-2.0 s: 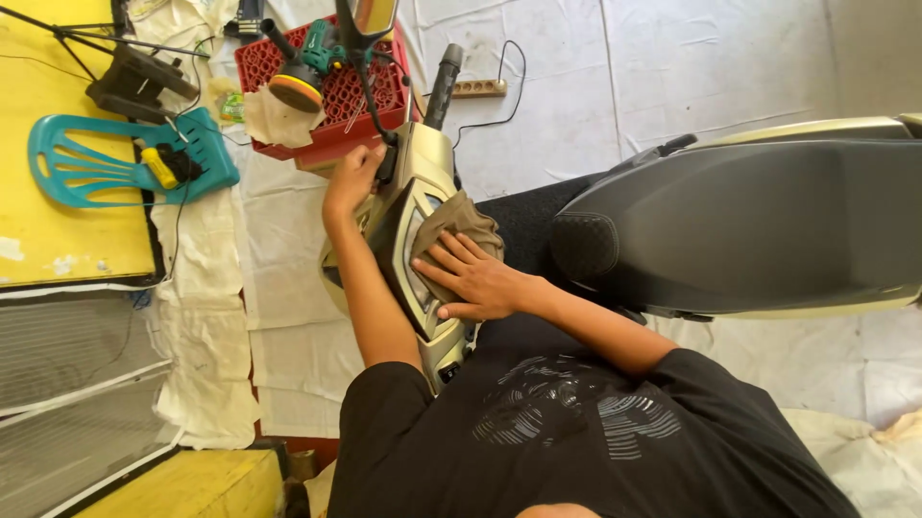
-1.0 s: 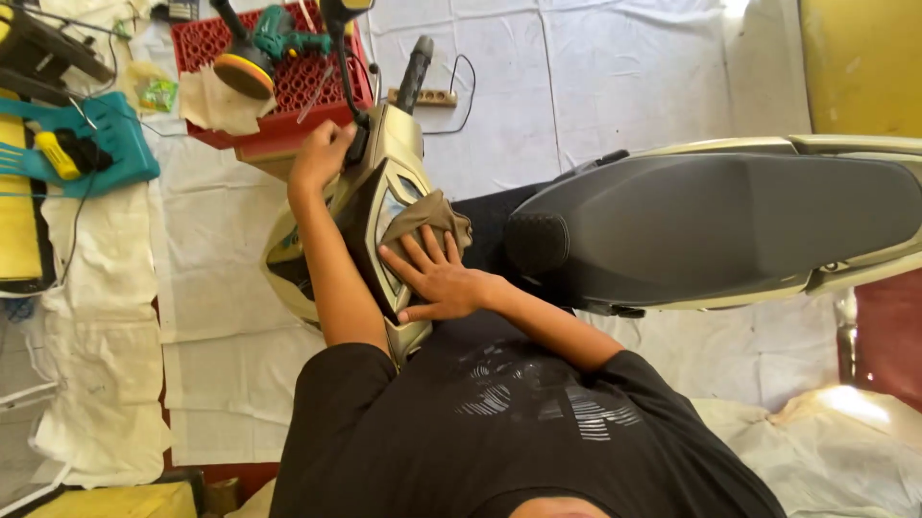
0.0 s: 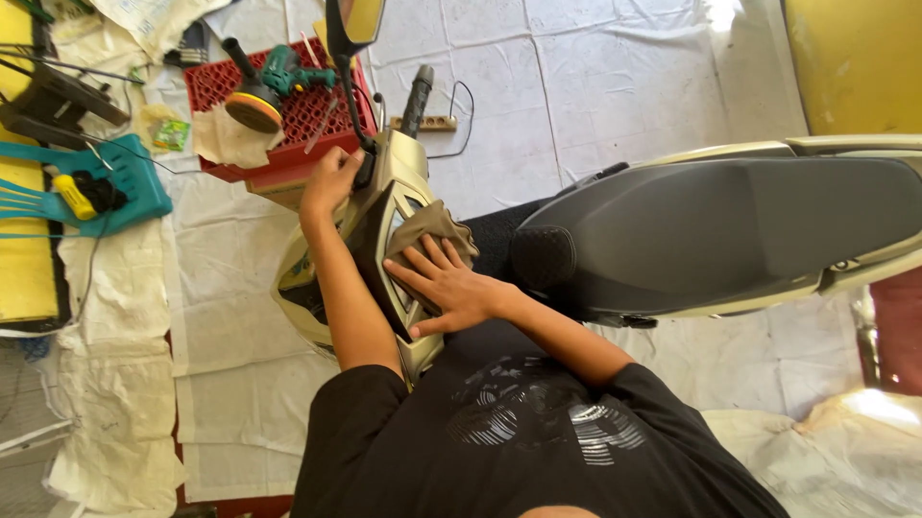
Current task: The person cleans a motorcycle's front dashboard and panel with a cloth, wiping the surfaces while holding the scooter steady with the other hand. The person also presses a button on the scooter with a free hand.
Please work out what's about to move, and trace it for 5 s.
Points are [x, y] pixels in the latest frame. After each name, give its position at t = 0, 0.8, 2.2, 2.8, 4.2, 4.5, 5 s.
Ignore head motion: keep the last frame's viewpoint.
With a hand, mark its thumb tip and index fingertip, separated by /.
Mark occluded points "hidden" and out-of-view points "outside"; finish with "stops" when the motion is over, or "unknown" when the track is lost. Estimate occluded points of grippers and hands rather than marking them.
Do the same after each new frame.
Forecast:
right hand: [411, 336]/[389, 262] [409, 336]/[392, 257] [415, 340]/[391, 271] [423, 326]/[395, 262] [407, 312]/[388, 254] [402, 317]/[389, 260] [420, 355]/[394, 290]

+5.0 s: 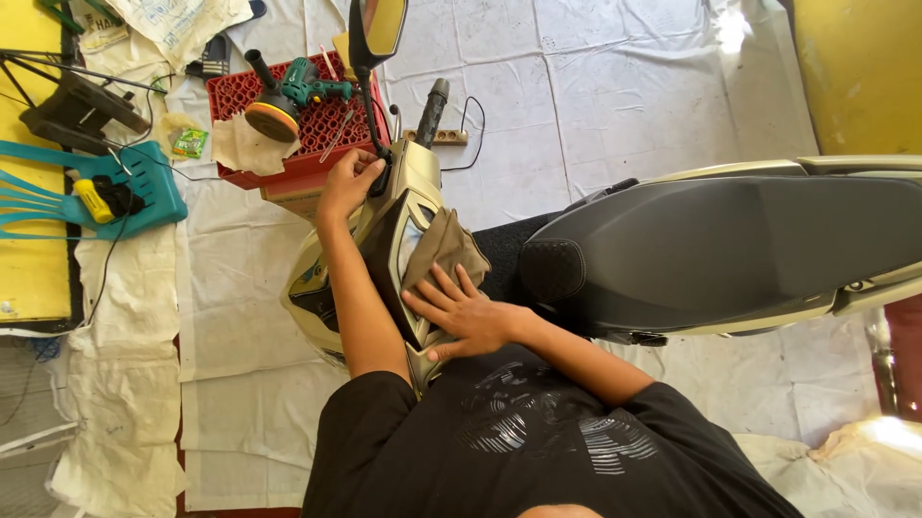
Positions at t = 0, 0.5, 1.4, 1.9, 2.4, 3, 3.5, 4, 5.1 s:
olive-brown cleaning cloth: [444, 256] [441, 248] [443, 249] [439, 242] [437, 242] [443, 236] [448, 241] [448, 228] [437, 240]
left hand: [380, 160]/[374, 162] [387, 165]/[377, 164] [383, 163]/[374, 163] [384, 166]/[375, 165] [382, 167]/[373, 165] [384, 168]/[371, 170] [386, 167]/[368, 174] [388, 167]/[371, 169] [377, 169]/[372, 184]
right hand: [430, 358]/[407, 293] [423, 336]/[406, 275] [430, 355]/[407, 282] [424, 346]/[402, 270] [411, 341]/[396, 269] [411, 328]/[395, 258] [420, 335]/[404, 270] [420, 323]/[399, 257] [436, 336]/[397, 289]

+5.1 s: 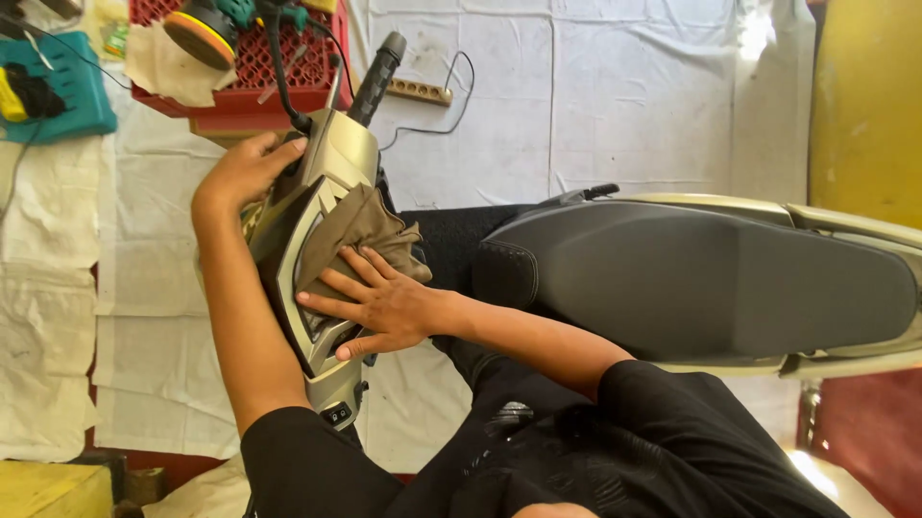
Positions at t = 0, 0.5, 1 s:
right hand: [342, 359]/[304, 299] [336, 346]/[294, 282] [344, 348]/[317, 274]

